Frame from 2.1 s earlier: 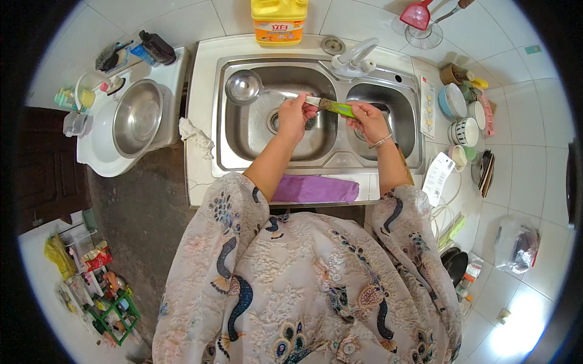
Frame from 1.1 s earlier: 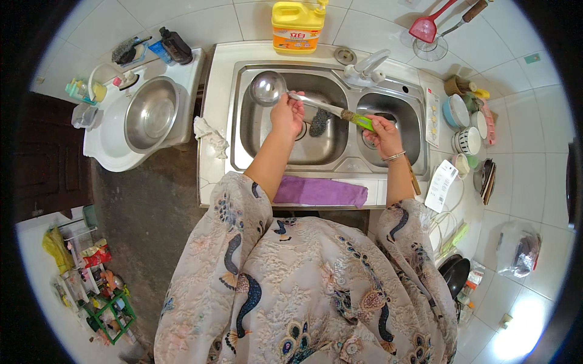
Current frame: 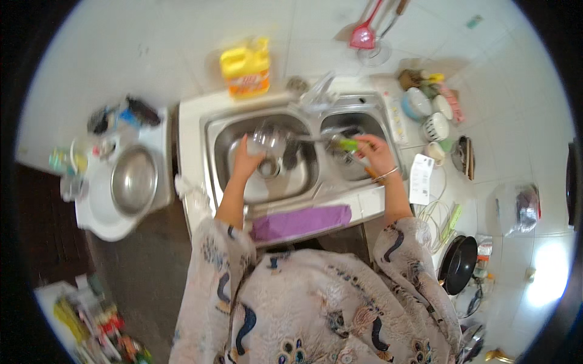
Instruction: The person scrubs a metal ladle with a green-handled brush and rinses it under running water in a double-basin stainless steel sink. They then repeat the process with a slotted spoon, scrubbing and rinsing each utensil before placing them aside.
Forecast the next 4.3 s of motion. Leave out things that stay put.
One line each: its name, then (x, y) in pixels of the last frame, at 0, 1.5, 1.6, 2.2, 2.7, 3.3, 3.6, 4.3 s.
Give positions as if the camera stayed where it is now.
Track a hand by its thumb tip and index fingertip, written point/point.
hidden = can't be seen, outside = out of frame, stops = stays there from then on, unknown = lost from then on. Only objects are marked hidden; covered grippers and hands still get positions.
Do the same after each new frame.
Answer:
metal ladle with green handle: (308, 139) (387, 27) (381, 25) (374, 44) stops
slotted spoon with orange handle: (359, 162) (359, 162) (359, 162) (359, 162) (359, 162) (347, 160) (302, 167) (251, 180)
steel wool scrubber: (291, 155) (291, 155) (291, 155) (291, 155) (291, 155) (291, 155) (291, 155) (293, 143)
left hand: (265, 154)/(250, 137) (368, 78)/(367, 73) (365, 77)/(363, 72) (318, 149)/(313, 142) (270, 179)/(262, 167) (307, 169)/(305, 165) (303, 162)/(308, 162) (253, 187)/(250, 183)
right hand: (360, 145)/(357, 140) outside outside (381, 41)/(383, 36) (324, 159)/(322, 156) (346, 168)/(350, 171) (303, 180)/(301, 175) (281, 160)/(285, 149)

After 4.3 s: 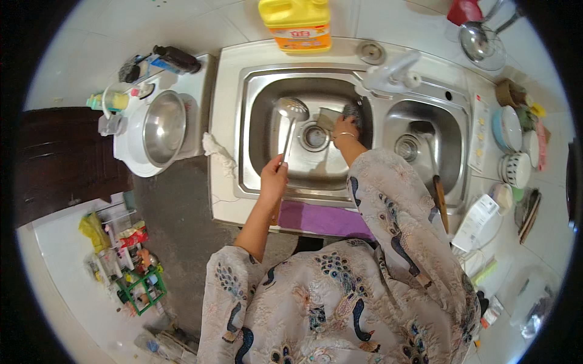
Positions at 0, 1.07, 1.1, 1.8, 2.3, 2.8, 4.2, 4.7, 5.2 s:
slotted spoon with orange handle: (285, 155) (303, 155) (304, 155) (325, 150) (319, 153) (320, 163) (269, 144) (286, 71) (289, 65)
steel wool scrubber: (352, 115) hidden hidden (345, 109) (333, 118) (349, 99) (313, 119) hidden hidden
white swivel faucet: (392, 69) (394, 64) (395, 63) (380, 63) (380, 63) (383, 61) (392, 71) stops
left hand: (285, 163)/(285, 156) (304, 156)/(314, 154) (305, 154)/(315, 153) (327, 151)/(330, 147) (322, 156)/(326, 150) (321, 166)/(327, 160) (272, 148)/(274, 136) (287, 76)/(301, 69) (289, 66)/(304, 64)
right hand: (333, 131)/(342, 119) (365, 71)/(373, 62) (365, 72)/(373, 62) (339, 115)/(340, 105) (337, 123)/(337, 114) (340, 99)/(358, 97) (325, 122)/(321, 110) (346, 8)/outside (348, 13)/outside

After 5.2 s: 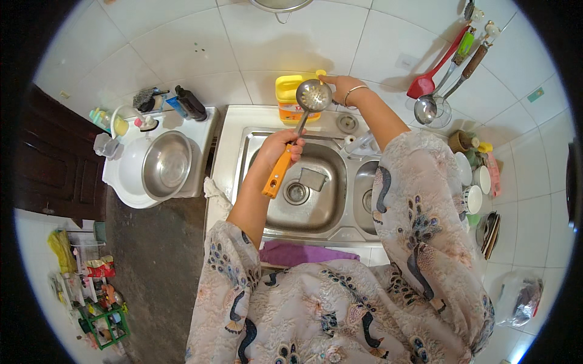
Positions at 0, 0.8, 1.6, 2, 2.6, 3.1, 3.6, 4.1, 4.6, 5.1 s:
slotted spoon with orange handle: (298, 132) (285, 201) (295, 207) (293, 204) (297, 206) (294, 206) (311, 198) (306, 188) (300, 188) (296, 185)
steel wool scrubber: hidden (302, 154) (316, 171) (310, 177) (306, 173) (296, 192) (312, 189) (297, 194) (307, 170) (285, 199)
left hand: (295, 133)/(305, 132) (286, 206)/(287, 202) (297, 212)/(299, 209) (296, 209)/(297, 207) (299, 213)/(301, 208) (297, 208)/(297, 204) (311, 208)/(316, 196) (288, 207)/(300, 216) (283, 205)/(291, 216) (285, 214)/(279, 210)
right hand: (338, 95)/(320, 77) (301, 168)/(300, 158) (311, 176)/(314, 169) (312, 181)/(312, 178) (309, 180)/(309, 175) (303, 197)/(301, 190) (317, 196)/(311, 185) (304, 201)/(304, 188) (300, 183)/(299, 177) (298, 205)/(293, 198)

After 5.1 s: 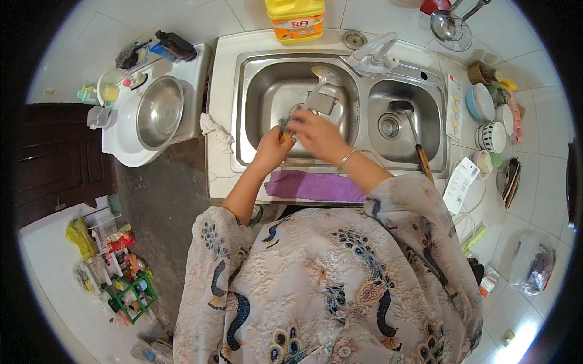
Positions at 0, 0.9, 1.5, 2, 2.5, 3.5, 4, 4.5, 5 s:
slotted spoon with orange handle: (304, 106) (306, 118) (304, 123) (288, 118) (295, 124) (298, 122) (307, 120) (302, 125) (300, 131)
steel wool scrubber: (291, 121) (335, 88) (346, 96) (341, 91) (329, 87) (344, 77) (323, 82) (314, 85) (315, 89)
left hand: (293, 139)/(287, 135) (291, 150)/(283, 142) (283, 155)/(279, 142) (290, 131)/(286, 131) (291, 133)/(285, 131) (294, 132)/(288, 131) (305, 127)/(296, 129) (306, 129)/(300, 139) (303, 133)/(300, 143)
right hand: (307, 127)/(300, 119) (337, 98)/(334, 95) (341, 90)/(347, 85) (339, 92)/(343, 77) (328, 93)/(322, 82) (343, 83)/(348, 67) (329, 91)/(326, 81) (320, 90)/(316, 79) (329, 92)/(323, 81)

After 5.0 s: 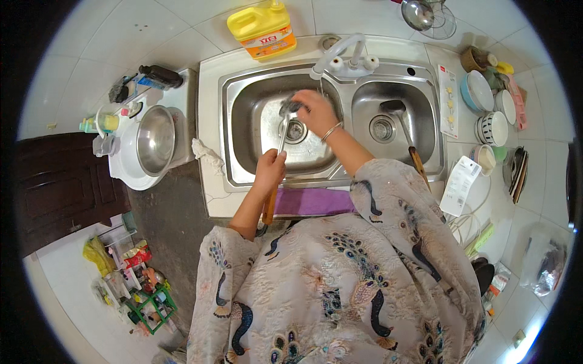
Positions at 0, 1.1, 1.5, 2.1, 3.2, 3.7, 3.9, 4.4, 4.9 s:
slotted spoon with orange handle: (281, 150) (272, 155) (271, 155) (277, 150) (278, 146) (286, 144) (280, 142) (290, 144) (284, 139)
steel wool scrubber: (291, 106) (325, 103) (316, 118) (287, 130) (322, 110) (310, 102) (290, 112) (304, 97) (327, 96)
left hand: (284, 151)/(282, 161) (274, 162)/(270, 160) (271, 166)/(269, 166) (277, 158)/(271, 158) (276, 141)/(283, 149) (288, 142)/(292, 148) (286, 140)/(291, 146) (298, 143)/(300, 145) (292, 140)/(301, 140)
right hand: (305, 107)/(297, 96) (320, 92)/(312, 85) (308, 107)/(305, 100) (296, 127)/(289, 124) (317, 97)/(319, 97) (307, 104)/(305, 101) (300, 113)/(295, 109) (307, 103)/(304, 100) (314, 89)/(323, 79)

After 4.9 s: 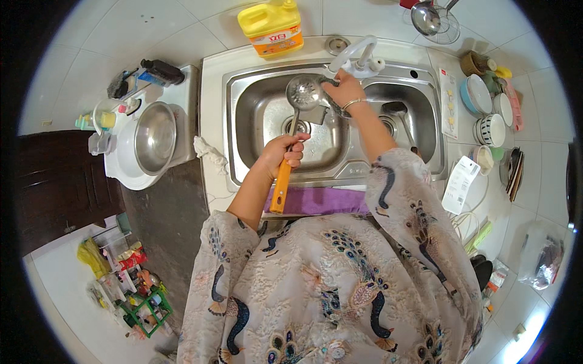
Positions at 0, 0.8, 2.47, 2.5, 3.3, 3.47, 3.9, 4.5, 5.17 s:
slotted spoon with orange handle: (291, 138) (297, 128) (299, 126) (300, 126) (290, 125) (291, 126) (290, 114) (293, 114) (293, 122)
steel wool scrubber: (332, 96) (343, 98) (306, 139) (308, 140) (278, 140) (270, 147) (290, 125) (282, 120) (273, 136)
left hand: (299, 139)/(308, 139) (275, 148)/(287, 161) (264, 135)/(295, 150) (265, 136)/(295, 149) (238, 138)/(271, 136) (236, 140)/(270, 134) (247, 119)/(272, 110) (275, 115)/(287, 118) (265, 137)/(272, 141)
right hand: (320, 89)/(328, 79) (342, 85)/(348, 85) (295, 131)/(295, 131) (298, 124)/(298, 125) (273, 144)/(272, 143) (272, 145)/(271, 145) (286, 118)/(286, 115) (289, 121)/(284, 115) (282, 134)/(280, 131)

